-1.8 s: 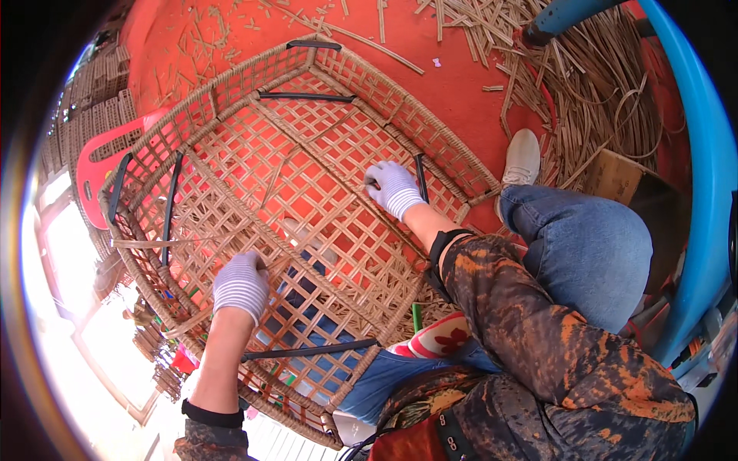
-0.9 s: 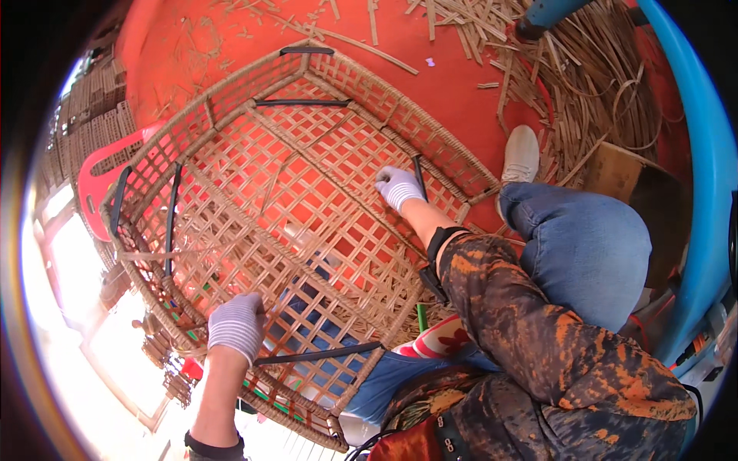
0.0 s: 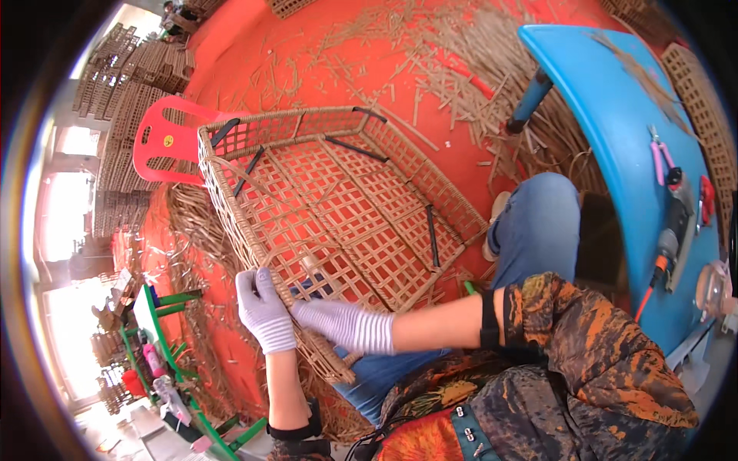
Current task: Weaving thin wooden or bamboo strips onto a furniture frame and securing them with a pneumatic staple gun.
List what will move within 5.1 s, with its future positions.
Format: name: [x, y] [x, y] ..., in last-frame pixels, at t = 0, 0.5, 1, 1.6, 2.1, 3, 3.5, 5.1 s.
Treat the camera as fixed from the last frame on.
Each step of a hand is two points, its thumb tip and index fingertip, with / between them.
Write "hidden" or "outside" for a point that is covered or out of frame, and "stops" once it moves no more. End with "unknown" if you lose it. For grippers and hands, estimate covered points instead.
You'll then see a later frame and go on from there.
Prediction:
woven lattice basket frame: [329, 225] [332, 242] [316, 238] stops
long thin weaving strip: hidden hidden [263, 294] [140, 344] [209, 239] [226, 286] [365, 174] [336, 218]
long thin weaving strip: hidden hidden hidden [420, 170] [404, 230] stops
left hand: [263, 274]/[262, 281] [282, 260]/[270, 267] [239, 304]/[242, 308] [107, 336]/[110, 327] [120, 334]/[113, 311] [173, 306]/[167, 295] [190, 298]/[194, 293] [264, 324]/[245, 309]
right hand: [298, 316]/[299, 322] [302, 352]/[300, 341] [358, 319]/[360, 297] [619, 115]/[562, 141] [476, 186]/[464, 149] [444, 203]/[441, 167] [481, 206]/[482, 205] [380, 266]/[376, 274]

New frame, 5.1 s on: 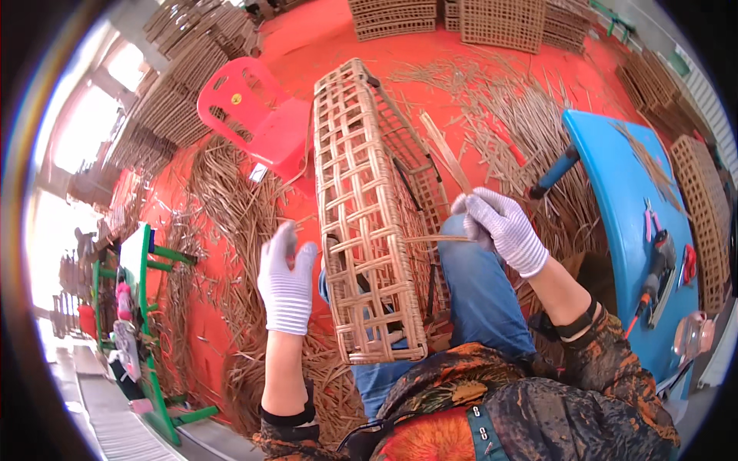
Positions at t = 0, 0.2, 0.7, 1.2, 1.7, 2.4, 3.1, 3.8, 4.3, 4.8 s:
woven lattice basket frame: [375, 213] [377, 215] [441, 193] [437, 192] [373, 236] [379, 229] [376, 232] [372, 235] [363, 229] [372, 211]
long thin weaving strip: [447, 156] [416, 148] [447, 128] [465, 117] [409, 149] [406, 270] [393, 191] [393, 179] [377, 184] [411, 193]
left hand: [317, 243]/[303, 223] [337, 265]/[336, 252] [425, 266]/[387, 235] [429, 256]/[390, 227] [325, 274]/[323, 247] [307, 286]/[303, 264] [308, 283]/[301, 263] [298, 289]/[308, 269] [287, 248]/[306, 244] [321, 231]/[334, 234]
right hand: [467, 199]/[455, 214] [440, 197]/[430, 202] [469, 169]/[462, 170] [479, 163]/[471, 169] [434, 192]/[426, 189] [398, 245]/[404, 259] [399, 225]/[405, 237] [391, 209]/[395, 225] [384, 213]/[390, 227] [409, 198]/[416, 198]

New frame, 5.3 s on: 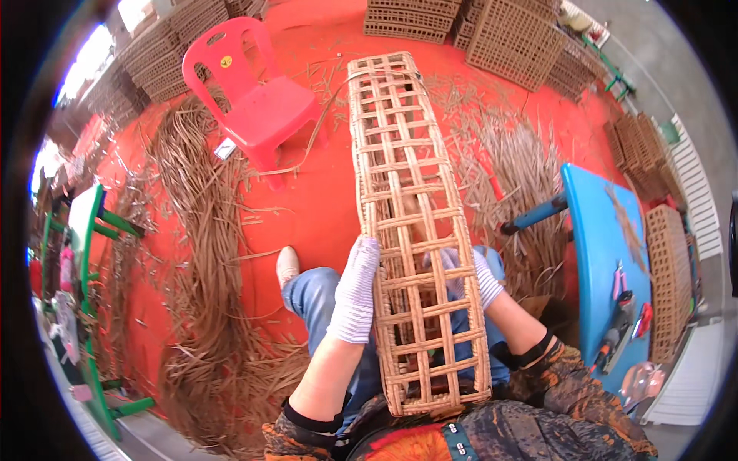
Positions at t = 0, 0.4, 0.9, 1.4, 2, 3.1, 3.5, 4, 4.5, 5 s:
woven lattice basket frame: [415, 230] [402, 227] [390, 231] [387, 226] [427, 217] [446, 223] [443, 224] [443, 224] [447, 224] [451, 227]
long thin weaving strip: hidden hidden hidden hidden hidden [409, 229] [422, 248] [419, 265] [421, 235] [420, 232]
left hand: [366, 243]/[365, 237] [454, 258]/[414, 240] [406, 253]/[413, 239] [421, 250]/[419, 238] [428, 258]/[415, 238] [396, 237]/[404, 246] [409, 252]/[415, 252] [423, 244]/[425, 250] [416, 247]/[418, 257] [414, 247]/[419, 255]

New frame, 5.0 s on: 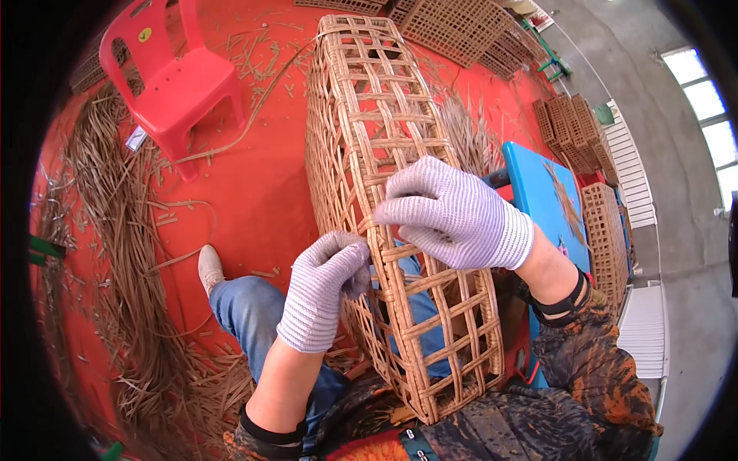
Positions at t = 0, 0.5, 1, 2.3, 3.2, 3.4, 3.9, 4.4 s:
woven lattice basket frame: [401, 217] [405, 218] [399, 219] [397, 232] [393, 222] stops
long thin weaving strip: [366, 226] [372, 223] [375, 226] [394, 232] [330, 240] [340, 238] [358, 230] [333, 222]
left hand: [358, 244]/[364, 252] [368, 242]/[363, 234] [355, 250]/[357, 227] [369, 247]/[367, 234] [304, 233]/[303, 224] [317, 239]/[319, 229] [354, 247]/[355, 226] [328, 216]/[330, 208]
right hand: [411, 233]/[381, 223] [401, 248]/[391, 226] [397, 244]/[395, 221] [395, 248]/[385, 239] [387, 247]/[377, 238] stops

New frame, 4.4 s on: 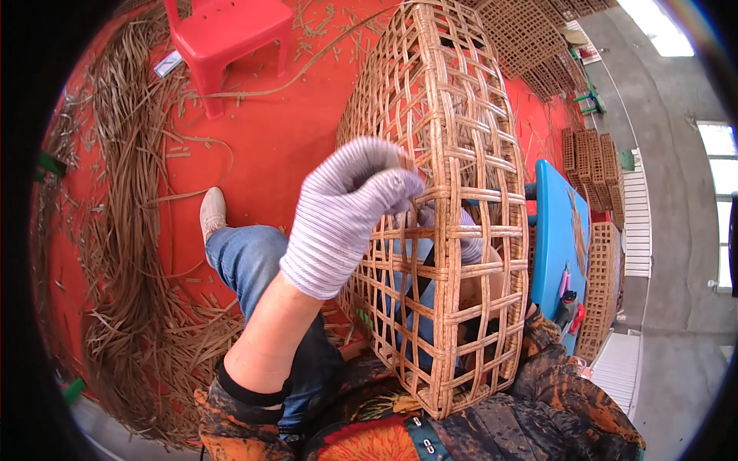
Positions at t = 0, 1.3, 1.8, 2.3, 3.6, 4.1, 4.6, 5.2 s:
woven lattice basket frame: [434, 207] [432, 212] [446, 208] [472, 207] [477, 212] [473, 218] [487, 228] [491, 228]
long thin weaving strip: [408, 184] [406, 250] [422, 227] [418, 260] [444, 218] [467, 205] [460, 196] [457, 218]
left hand: [406, 176]/[408, 169] [395, 212]/[393, 207] [419, 222]/[414, 223] [435, 214]/[430, 200] [431, 217]/[428, 200] [438, 218]/[441, 197] [449, 210]/[446, 197] [430, 197]/[439, 201]
right hand: [419, 227]/[410, 215] [454, 204]/[445, 205] [448, 207]/[436, 204] [529, 170]/[526, 166] [462, 221]/[470, 206] [494, 191]/[499, 184] [484, 218]/[468, 212] [490, 225]/[477, 243]

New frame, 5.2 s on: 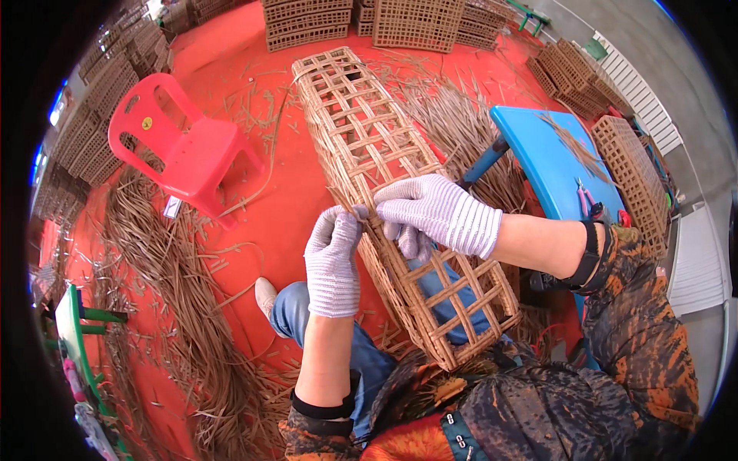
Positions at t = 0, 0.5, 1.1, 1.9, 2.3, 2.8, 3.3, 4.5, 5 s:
woven lattice basket frame: [398, 207] [402, 209] [400, 212] [400, 211] [401, 212] [398, 207] [391, 213] [304, 253] [307, 256]
long thin weaving strip: [364, 217] [361, 211] [357, 202] [355, 221] [353, 225] [358, 215] hidden [318, 257] [361, 229]
left hand: [342, 214]/[353, 212] [345, 209]/[352, 204] [344, 213]/[348, 207] [351, 205]/[349, 212] [362, 202]/[358, 206] [359, 196]/[349, 192] [396, 251]/[341, 206] [255, 310]/[228, 281] [260, 311]/[234, 282]
right hand: [383, 208]/[387, 225] [367, 197]/[375, 210] [367, 198]/[375, 205] [373, 195]/[382, 206] [436, 140]/[419, 141] [388, 210]/[373, 203] [407, 198]/[405, 201] [343, 254]/[342, 254] [481, 184]/[483, 182]

